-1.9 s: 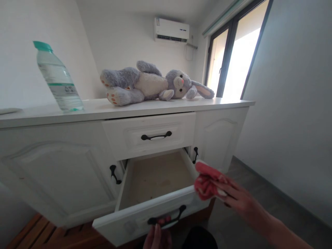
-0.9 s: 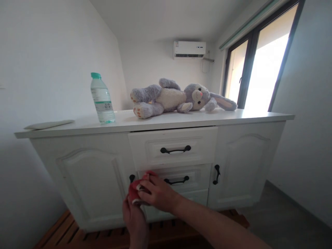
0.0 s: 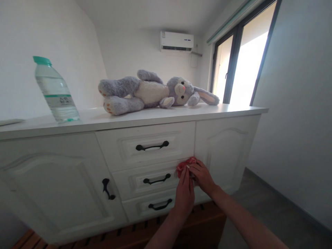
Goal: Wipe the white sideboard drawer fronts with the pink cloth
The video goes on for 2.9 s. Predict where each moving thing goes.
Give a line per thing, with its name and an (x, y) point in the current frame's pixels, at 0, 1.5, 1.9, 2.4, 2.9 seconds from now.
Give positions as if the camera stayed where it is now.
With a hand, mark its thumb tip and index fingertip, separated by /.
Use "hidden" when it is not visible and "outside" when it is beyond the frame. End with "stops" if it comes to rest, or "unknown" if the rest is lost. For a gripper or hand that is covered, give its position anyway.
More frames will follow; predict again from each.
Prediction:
pink cloth: (185, 167) (147, 179) (172, 180) (134, 192) (154, 184)
left hand: (190, 182)/(189, 169) (155, 186)/(155, 173) (177, 194)/(180, 177) (135, 206)/(138, 190) (141, 209)/(144, 193)
right hand: (190, 174)/(186, 170) (157, 178)/(154, 175) (180, 181)/(176, 176) (140, 192)/(136, 193) (162, 181)/(156, 174)

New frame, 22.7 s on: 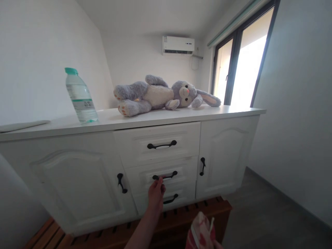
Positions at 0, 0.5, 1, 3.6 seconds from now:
pink cloth: hidden (132, 191) (181, 164) (173, 183)
left hand: (163, 176)/(164, 178) (125, 197)/(119, 190) (185, 177)/(181, 164) (171, 195)/(175, 182)

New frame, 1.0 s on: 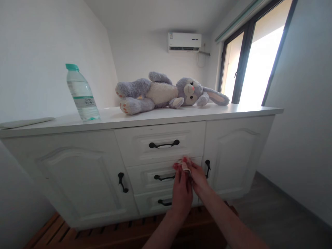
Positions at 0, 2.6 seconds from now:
pink cloth: (184, 167) (175, 186)
left hand: (187, 181)/(184, 166) (173, 199)/(177, 185)
right hand: (185, 159)/(182, 161) (174, 184)/(173, 182)

